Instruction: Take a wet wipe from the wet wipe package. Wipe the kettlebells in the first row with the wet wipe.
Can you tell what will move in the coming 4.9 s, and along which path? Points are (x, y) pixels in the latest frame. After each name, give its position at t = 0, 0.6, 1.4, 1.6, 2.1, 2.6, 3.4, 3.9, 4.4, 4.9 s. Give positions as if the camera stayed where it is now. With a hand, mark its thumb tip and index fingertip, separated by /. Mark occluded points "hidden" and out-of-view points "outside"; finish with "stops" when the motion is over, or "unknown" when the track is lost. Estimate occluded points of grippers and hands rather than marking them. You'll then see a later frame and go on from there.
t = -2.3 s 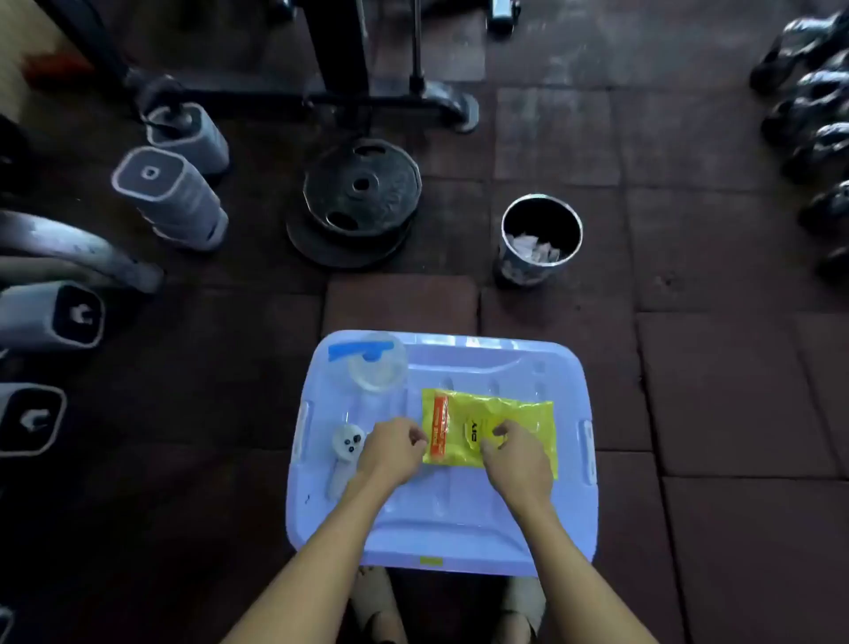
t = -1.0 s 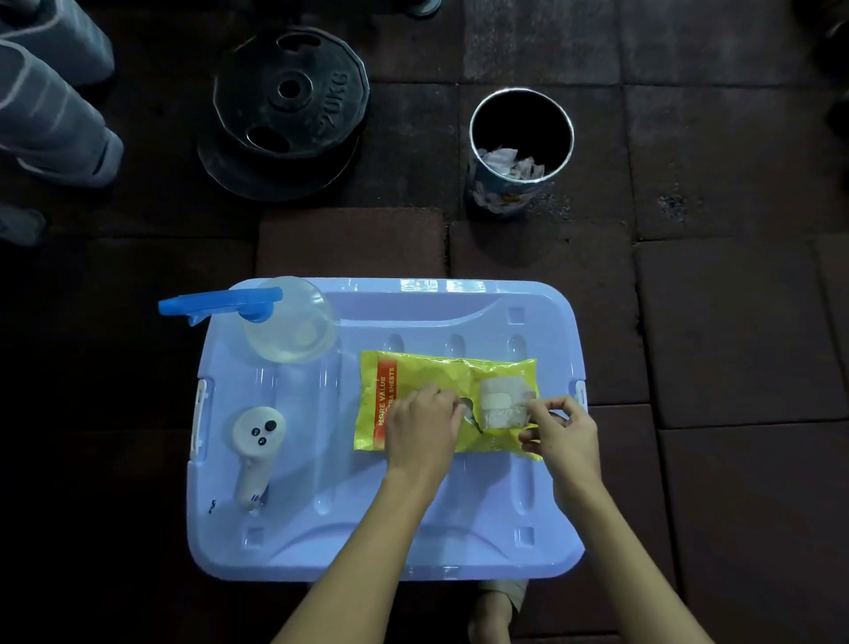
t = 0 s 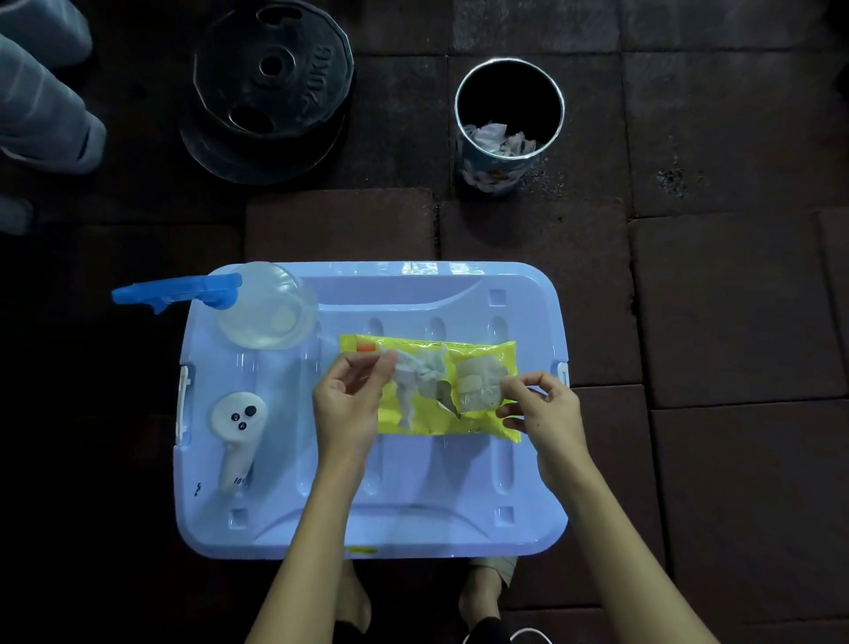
white wet wipe: (413, 380) (357, 400) (521, 407) (778, 395) outside outside outside outside outside outside
left hand: (385, 356)/(382, 359) (326, 368)/(329, 375) (444, 372)/(456, 385) (679, 354)/(702, 362) outside outside outside outside outside outside
right hand: (503, 384)/(510, 389) (412, 421)/(397, 398) (541, 422)/(544, 417) (819, 426)/(826, 421) outside outside outside outside outside outside

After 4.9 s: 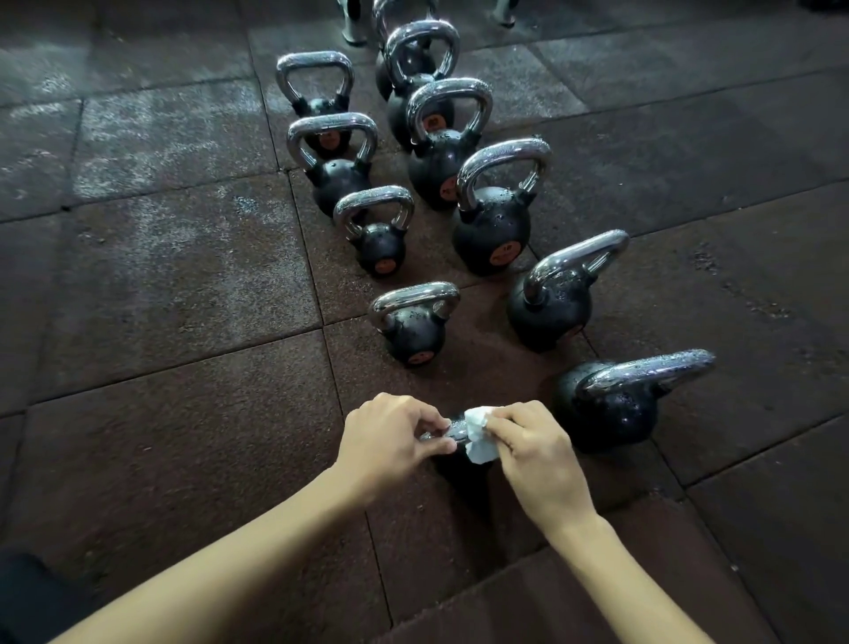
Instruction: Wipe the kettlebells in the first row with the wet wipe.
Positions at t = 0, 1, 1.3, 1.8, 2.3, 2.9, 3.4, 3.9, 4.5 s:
white wet wipe: (480, 433) (505, 426) (508, 426) (512, 425) (475, 437) (461, 442) (493, 442) (502, 434) (451, 419)
small black kettlebell with chrome handle: (462, 451) (468, 450) (471, 451) (472, 447) (451, 453) (430, 452) (450, 452) (470, 452) (461, 451)
left hand: (459, 436)/(446, 413) (459, 433)/(448, 411) (461, 434)/(449, 412) (464, 437)/(469, 405) (430, 447)/(431, 427) (394, 465)/(403, 421) (429, 452)/(434, 422) (472, 435)/(470, 405) (460, 436)/(460, 391)
right hand: (500, 439)/(489, 428) (507, 406)/(520, 395) (506, 409)/(509, 398) (514, 410)/(517, 399) (483, 425)/(485, 412) (463, 421)/(463, 410) (488, 412)/(489, 406) (501, 419)/(497, 409) (458, 410)/(456, 412)

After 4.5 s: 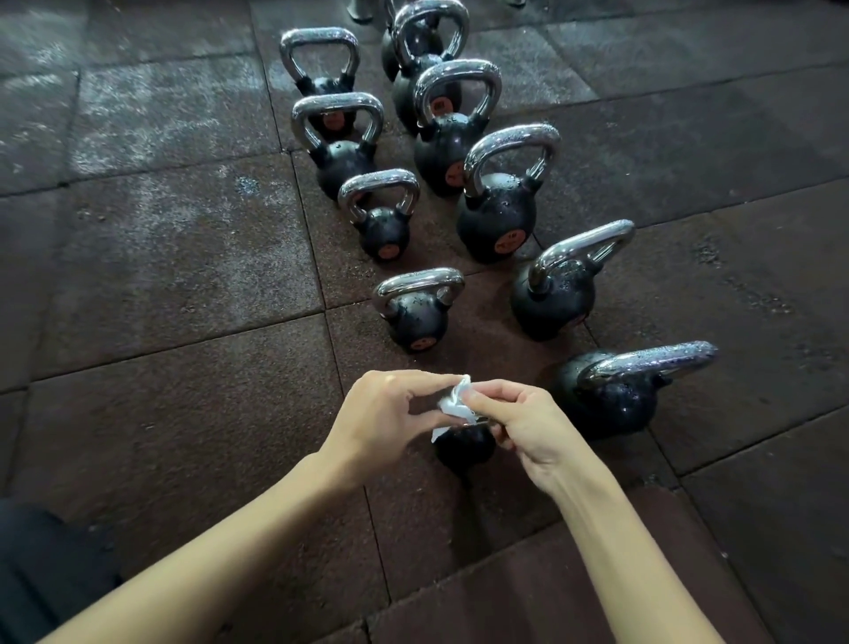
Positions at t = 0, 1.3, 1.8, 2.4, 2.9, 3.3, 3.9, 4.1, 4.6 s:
white wet wipe: (455, 404) (478, 414) (477, 412) (477, 412) (460, 391) (466, 396) (497, 407) (487, 404) (509, 442)
small black kettlebell with chrome handle: (463, 436) (490, 428) (492, 428) (502, 423) (486, 419) (495, 420) (478, 409) (479, 405) (471, 409)
left hand: (464, 420)/(465, 376) (487, 423)/(488, 400) (481, 421)/(481, 399) (480, 420)/(469, 399) (462, 395)/(448, 382) (472, 397)/(458, 384) (502, 412)/(486, 397) (492, 410)/(476, 395) (509, 447)/(501, 437)
right hand: (462, 395)/(460, 397) (524, 420)/(522, 390) (531, 419)/(527, 393) (546, 428)/(544, 401) (508, 412)/(514, 391) (523, 421)/(517, 403) (508, 402)/(502, 388) (498, 397)/(495, 385) (492, 395)/(489, 387)

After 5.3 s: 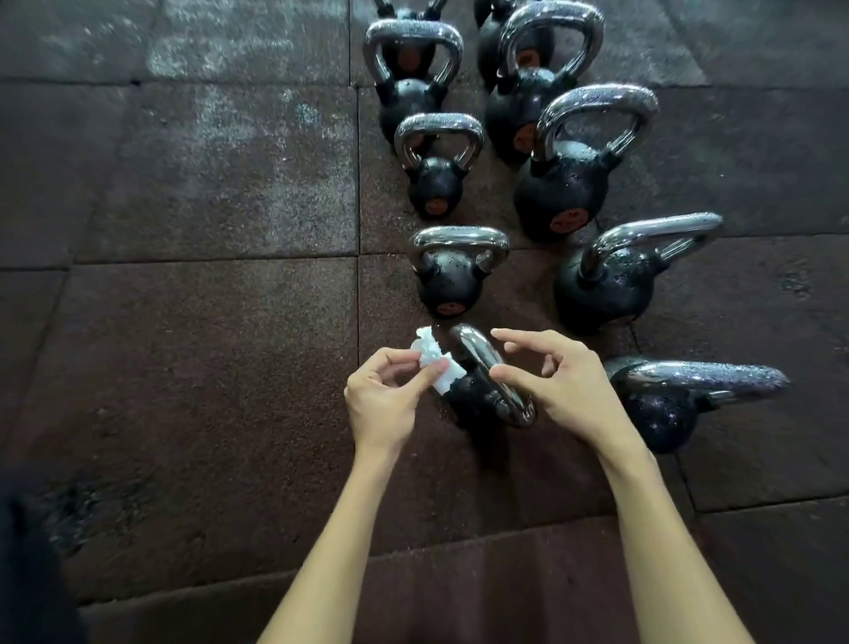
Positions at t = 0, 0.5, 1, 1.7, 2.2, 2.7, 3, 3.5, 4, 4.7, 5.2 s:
white wet wipe: (436, 360) (492, 344) (534, 328) (490, 335) (425, 364) (419, 354) (425, 375) (430, 380) (470, 416) (464, 375) (419, 350)
small black kettlebell with chrome handle: (484, 385) (489, 389) (492, 383) (480, 391) (444, 407) (443, 403) (451, 404) (450, 397) (460, 389) (449, 393) (429, 392)
left hand: (442, 363)/(422, 358) (499, 348)/(498, 348) (511, 358)/(449, 329) (486, 376)/(432, 330) (411, 409)/(383, 358) (410, 400)/(384, 351) (425, 397)/(394, 349) (414, 390)/(390, 345) (439, 378)/(411, 336) (414, 381)/(398, 341) (398, 384)/(383, 347)
right hand: (492, 370)/(495, 330) (497, 362)/(496, 335) (540, 339)/(540, 328) (497, 346)/(498, 334) (432, 371)/(423, 348) (423, 356)/(418, 342) (428, 374)/(422, 362) (433, 385)/(429, 368) (468, 421)/(467, 405) (468, 384)/(471, 368) (426, 361)/(423, 344)

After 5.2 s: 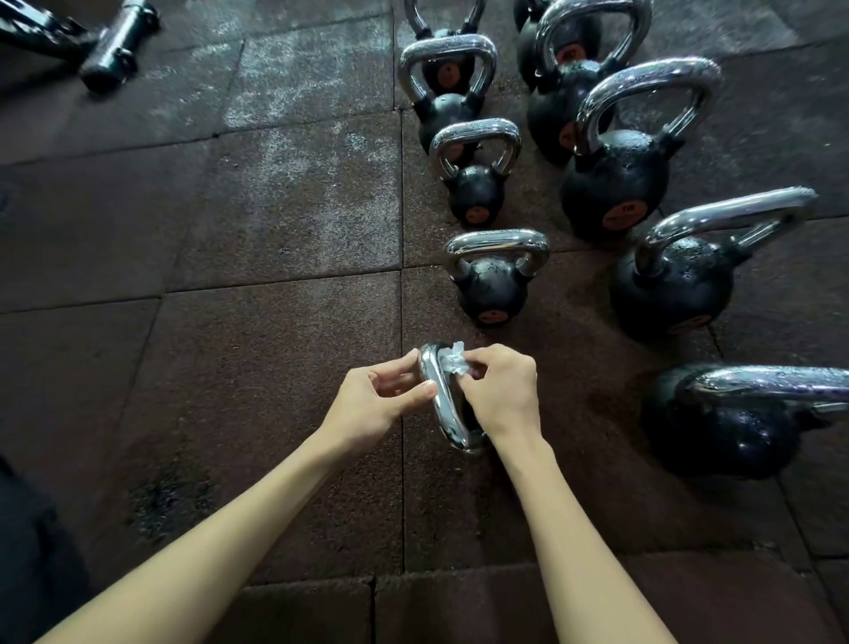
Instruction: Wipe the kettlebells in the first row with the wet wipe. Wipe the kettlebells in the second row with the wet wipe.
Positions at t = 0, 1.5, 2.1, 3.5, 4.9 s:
white wet wipe: (455, 360) (473, 410) (481, 417) (592, 309) (561, 252)
small black kettlebell with chrome handle: (464, 402) (484, 404) (486, 407) (519, 401) (518, 409)
left hand: (431, 394)/(418, 357) (436, 387)/(425, 350) (451, 389)/(435, 354) (521, 416)/(505, 378) (500, 272)/(471, 278)
right hand: (462, 371)/(459, 353) (476, 417)/(454, 405) (490, 425)/(469, 412) (591, 315)/(592, 302) (564, 256)/(562, 246)

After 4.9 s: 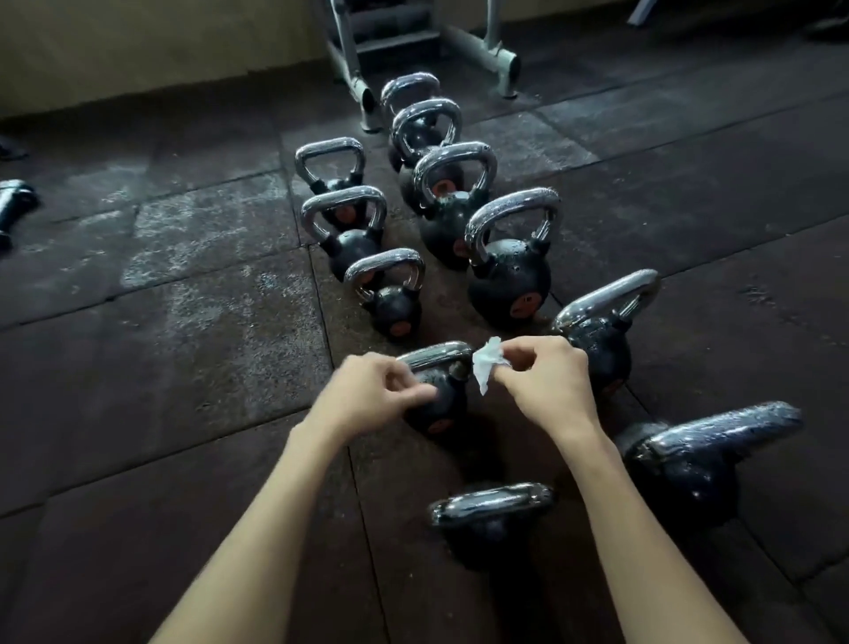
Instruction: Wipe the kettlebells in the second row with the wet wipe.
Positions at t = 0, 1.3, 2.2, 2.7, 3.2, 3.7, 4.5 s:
white wet wipe: (488, 361) (452, 333) (424, 347) (452, 342) (417, 359) (425, 378) (481, 340)
small black kettlebell with chrome handle: (435, 388) (430, 387) (427, 387) (429, 386) (411, 399) (399, 403) (434, 393)
left hand: (439, 391)/(413, 404) (409, 382)/(399, 335) (417, 373)/(413, 354) (426, 370)/(418, 350) (384, 400)/(390, 359) (367, 410)/(361, 362) (442, 369)/(438, 352)
right hand: (492, 364)/(487, 356) (457, 335)/(453, 322) (432, 353)/(417, 337) (455, 344)/(450, 334) (421, 366)/(413, 349) (432, 384)/(420, 373) (479, 344)/(481, 336)

